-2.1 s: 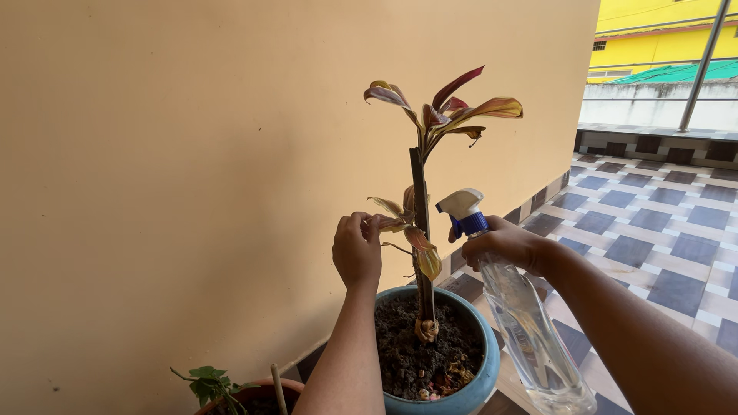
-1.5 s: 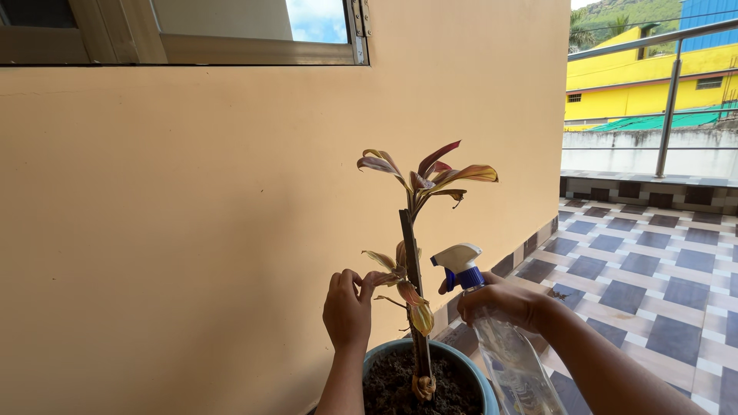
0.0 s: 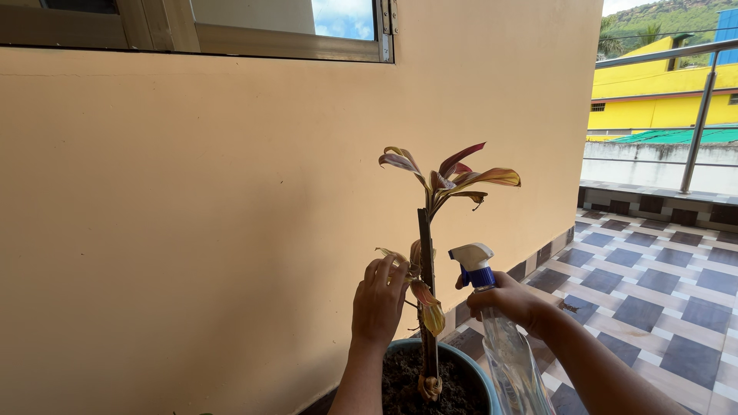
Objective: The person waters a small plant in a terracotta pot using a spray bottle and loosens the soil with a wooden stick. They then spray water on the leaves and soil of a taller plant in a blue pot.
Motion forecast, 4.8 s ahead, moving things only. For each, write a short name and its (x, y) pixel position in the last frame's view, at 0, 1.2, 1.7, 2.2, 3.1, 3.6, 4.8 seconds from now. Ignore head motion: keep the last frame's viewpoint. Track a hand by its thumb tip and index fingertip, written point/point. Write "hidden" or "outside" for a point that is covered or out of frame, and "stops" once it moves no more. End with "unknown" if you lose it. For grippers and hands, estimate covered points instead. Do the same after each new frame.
clear spray bottle with white and blue nozzle: (505, 352) (504, 354) (510, 352) (501, 355) (493, 321) (477, 314) (476, 324)
left hand: (404, 281)/(403, 262) (394, 280)/(395, 258) (394, 282)/(391, 262) (391, 283)/(390, 263) (383, 282)/(377, 266) (367, 250)/(366, 246) (374, 280)/(374, 281)
right hand: (470, 306)/(460, 287) (470, 306)/(457, 285) (473, 309)/(461, 291) (462, 314)/(454, 298) (434, 269)/(437, 271) (420, 262)/(426, 268) (406, 276)/(417, 289)

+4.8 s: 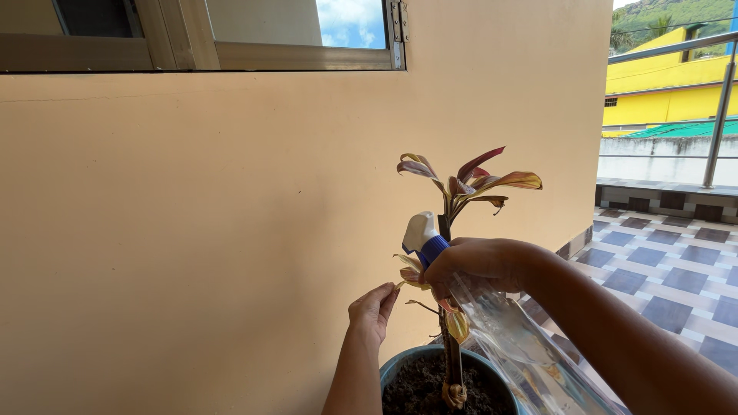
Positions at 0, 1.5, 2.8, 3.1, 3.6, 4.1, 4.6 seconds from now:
clear spray bottle with white and blue nozzle: (498, 329) (517, 329) (519, 326) (539, 343) (596, 414) outside outside
left hand: (390, 284)/(390, 286) (382, 293)/(382, 297) (394, 272)/(391, 276) (384, 281)/(383, 283) (350, 293)/(353, 291) (352, 294)/(353, 296) (399, 368)/(388, 354)
right hand: (427, 280)/(437, 294) (440, 277)/(440, 277) (451, 279)/(454, 280) (474, 300)/(472, 286) (536, 383)/(516, 349) outside outside

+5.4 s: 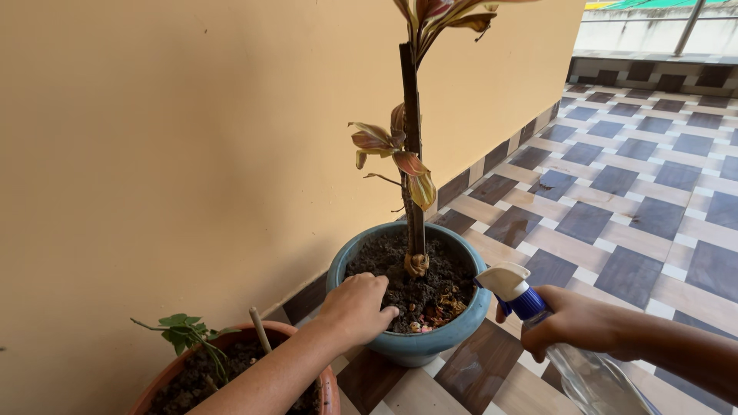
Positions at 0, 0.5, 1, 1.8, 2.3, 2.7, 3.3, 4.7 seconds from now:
clear spray bottle with white and blue nozzle: (571, 363) (546, 347) (463, 329) (409, 342) (369, 344) (344, 346) (345, 360) (292, 363)
left hand: (393, 317)/(374, 302) (424, 344)/(397, 284) (499, 367)/(460, 308) (427, 354)/(403, 312) (385, 358)/(401, 335) (365, 327)/(364, 324) (375, 344)/(374, 338) (334, 307)/(324, 304)
right hand: (524, 346)/(509, 317) (501, 326)/(492, 289) (419, 292)/(433, 267) (426, 361)/(419, 333) (405, 362)/(399, 349) (466, 363)/(469, 340) (489, 300)/(484, 270) (498, 294)/(489, 270)

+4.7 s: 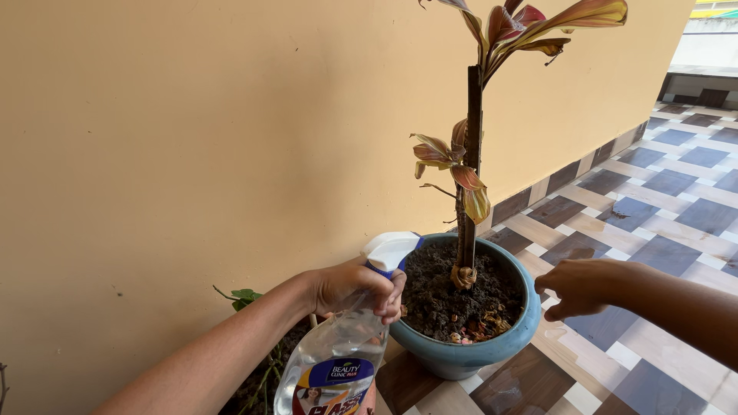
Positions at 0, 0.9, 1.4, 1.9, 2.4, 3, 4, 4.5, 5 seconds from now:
clear spray bottle with white and blue nozzle: (346, 346) (336, 325) (361, 317) (353, 314) (351, 314) (354, 323) (350, 341) (349, 336) (357, 322)
left hand: (385, 304)/(377, 299) (385, 267)/(380, 253) (407, 280)/(398, 274) (397, 273)/(390, 271) (391, 270)/(385, 272) (401, 275)/(393, 279) (403, 282)/(397, 282) (400, 282)/(393, 281) (399, 279)/(393, 276)
right hand: (548, 319)/(541, 294) (555, 320)/(546, 294) (547, 295)/(547, 270) (552, 297)/(550, 275) (547, 297)/(544, 274) (520, 267)/(507, 244) (522, 278)/(507, 255) (527, 284)/(512, 263) (521, 284)/(513, 265)

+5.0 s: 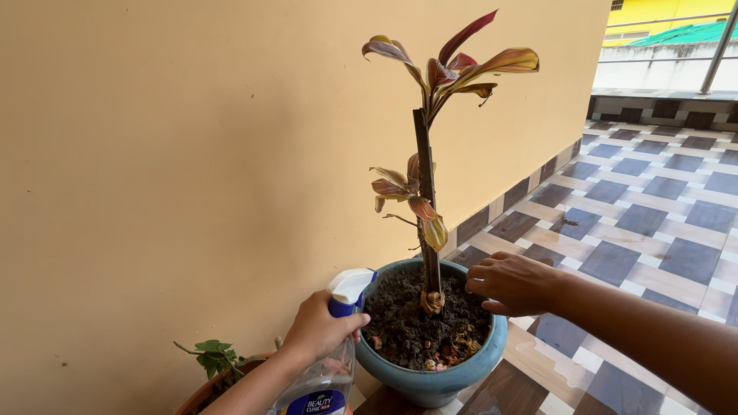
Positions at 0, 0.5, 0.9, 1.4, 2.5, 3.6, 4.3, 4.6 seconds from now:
left hand: (364, 318)/(359, 316) (368, 317)/(359, 319) (369, 315)/(358, 315) (373, 318)/(365, 315) (361, 314)/(353, 313) (355, 313)/(351, 314) (358, 307)/(347, 308) (363, 308)/(351, 303)

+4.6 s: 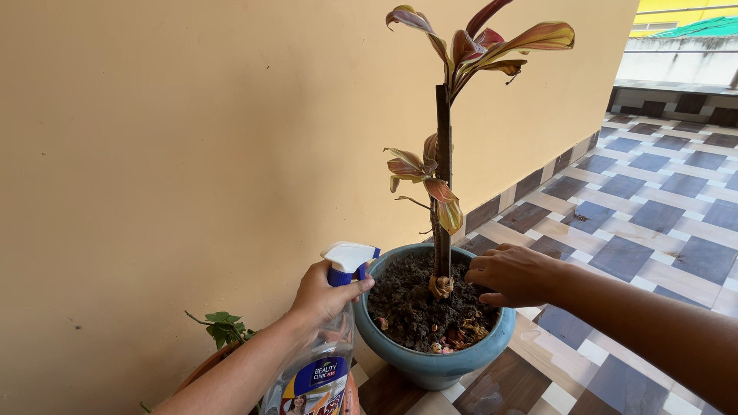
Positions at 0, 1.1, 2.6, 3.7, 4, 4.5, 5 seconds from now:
left hand: (372, 284)/(360, 279) (368, 289)/(365, 283) (363, 287)/(360, 285) (354, 281)/(345, 281) (359, 272)/(344, 280) (368, 283)/(358, 279) (364, 285)/(357, 281)
right hand: (481, 301)/(477, 282) (501, 310)/(494, 292) (493, 305)/(487, 285) stops

